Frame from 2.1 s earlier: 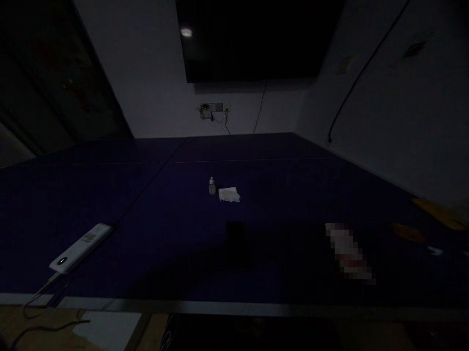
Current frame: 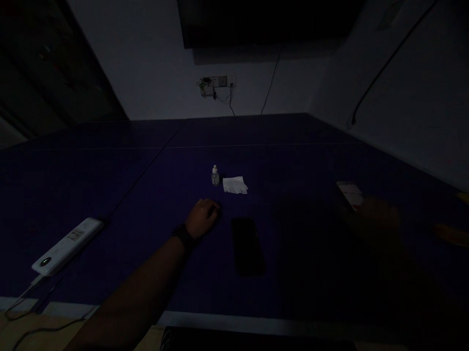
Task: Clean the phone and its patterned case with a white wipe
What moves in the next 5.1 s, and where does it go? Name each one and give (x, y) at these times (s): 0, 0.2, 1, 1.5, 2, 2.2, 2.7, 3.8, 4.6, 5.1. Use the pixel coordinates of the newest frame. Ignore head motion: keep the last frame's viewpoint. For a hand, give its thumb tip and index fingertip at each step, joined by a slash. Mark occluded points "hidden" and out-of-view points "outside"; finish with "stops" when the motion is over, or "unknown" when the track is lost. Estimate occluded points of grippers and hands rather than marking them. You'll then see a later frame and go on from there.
black smartphone: (248, 246) (248, 246) (244, 240) (241, 235) (238, 237) (239, 238) (241, 241) (249, 237) (253, 251) (253, 247)
white phone case: hidden hidden hidden hidden hidden hidden hidden (246, 236) (248, 250) (249, 246)
left hand: (217, 211)/(221, 210) (225, 218)/(230, 215) (229, 213)/(233, 212) (227, 207)/(235, 211) (224, 207)/(234, 214) (225, 208)/(235, 216) (226, 212)/(236, 221) (248, 238)/(247, 239) (256, 257)/(250, 264) (256, 247)/(245, 257)

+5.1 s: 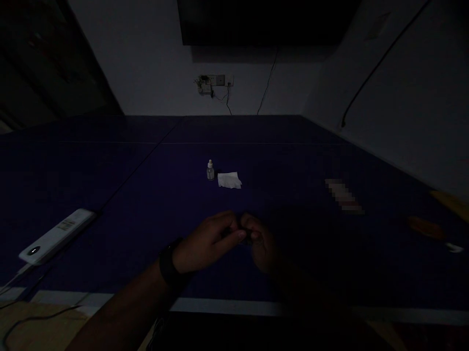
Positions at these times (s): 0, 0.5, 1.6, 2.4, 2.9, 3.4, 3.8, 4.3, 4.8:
black smartphone: (244, 233) (237, 225) (243, 237) (252, 224) (247, 223) stops
white phone case: (240, 233) (233, 226) (238, 240) (199, 220) (201, 224) (197, 224) stops
left hand: (246, 231)/(236, 241) (242, 206)/(232, 219) (253, 211)/(245, 228) (210, 188)/(208, 201) (211, 198)/(206, 204) (209, 199)/(206, 203) (203, 193)/(201, 191) (195, 179)/(193, 177) (196, 182)/(195, 180)
right hand: (254, 232)/(247, 241) (234, 235)/(243, 211) (222, 235)/(245, 223) (249, 203)/(262, 199) (235, 204)/(244, 200) (234, 206)/(243, 202) (238, 194)/(246, 194) (239, 174)/(240, 172) (249, 181)/(251, 184)

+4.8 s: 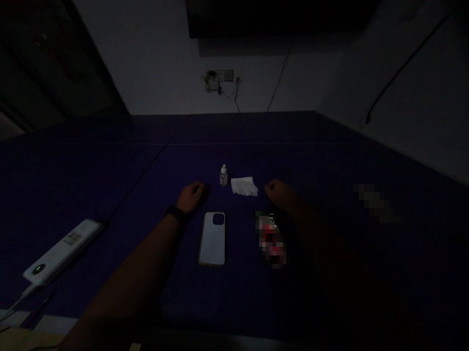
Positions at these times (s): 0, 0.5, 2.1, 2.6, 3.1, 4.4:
black smartphone: (271, 239) (267, 235) (276, 251) (277, 253) (273, 248) (264, 237)
left hand: (207, 188)/(205, 186) (209, 188)/(207, 185) (249, 218)/(283, 229) (252, 219)/(286, 234) (248, 214)/(285, 234) unknown
right hand: (265, 186)/(267, 190) (254, 239)/(273, 232) (280, 231)/(275, 230) (280, 233)/(277, 232) (279, 230)/(274, 231) (269, 224)/(275, 228)

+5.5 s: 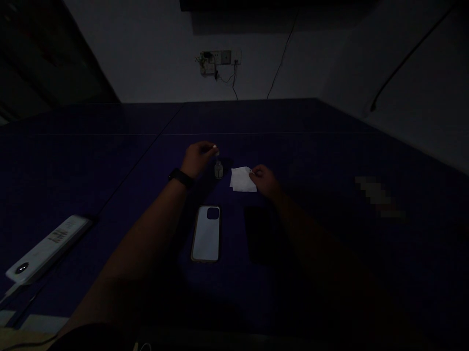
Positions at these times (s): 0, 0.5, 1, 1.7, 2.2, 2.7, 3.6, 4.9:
white wipe: (243, 179) (242, 181) (242, 184) (241, 182) (241, 183) (241, 184) (255, 170) (213, 215)
white dropper cap: (216, 150) (231, 155) (239, 158) (237, 167) (211, 146) (218, 159) stops
left hand: (217, 148)/(217, 150) (232, 151)/(232, 152) (240, 155)/(240, 157) (238, 162)/(238, 165) (212, 144)/(213, 147) (220, 157)/(218, 158) (188, 262)/(204, 200) (206, 272)/(207, 199)
right hand: (248, 174)/(250, 175) (243, 173)/(243, 172) (243, 172)/(242, 175) (244, 169)/(241, 170) (243, 171)/(241, 172) (241, 173)/(241, 173) (262, 161)/(256, 159) (212, 228)/(199, 221)

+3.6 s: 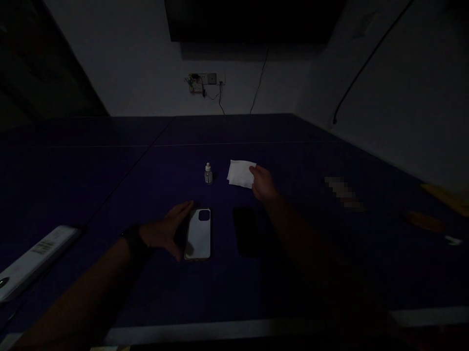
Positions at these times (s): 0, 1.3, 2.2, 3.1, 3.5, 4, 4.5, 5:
white phone case: (199, 234) (208, 237) stops
white wipe: (241, 174) (210, 213) (211, 214) (212, 213) (211, 214) (212, 223) (211, 228) (214, 223)
left hand: (182, 263)/(196, 203) (200, 271)/(199, 202) (201, 270)/(204, 205) (205, 266)/(205, 207) stops
right hand: (247, 166)/(242, 165) (205, 229)/(192, 223) (208, 228)/(195, 227) (207, 228)/(194, 225) (206, 228)/(192, 225) (215, 233)/(204, 230) (216, 243)/(204, 241) (217, 238)/(205, 236)

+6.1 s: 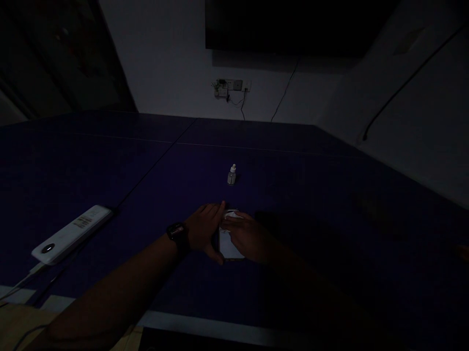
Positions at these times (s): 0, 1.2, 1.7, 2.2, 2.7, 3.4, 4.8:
white wipe: (232, 220) (230, 229) (230, 236) (229, 227) (235, 224) (231, 232) (230, 227)
right hand: (230, 233)/(215, 228) (235, 245)/(221, 237) (234, 247)/(221, 241) (237, 240)/(226, 235) (240, 237)/(229, 233) (238, 243)/(230, 242) (239, 240)/(230, 236)

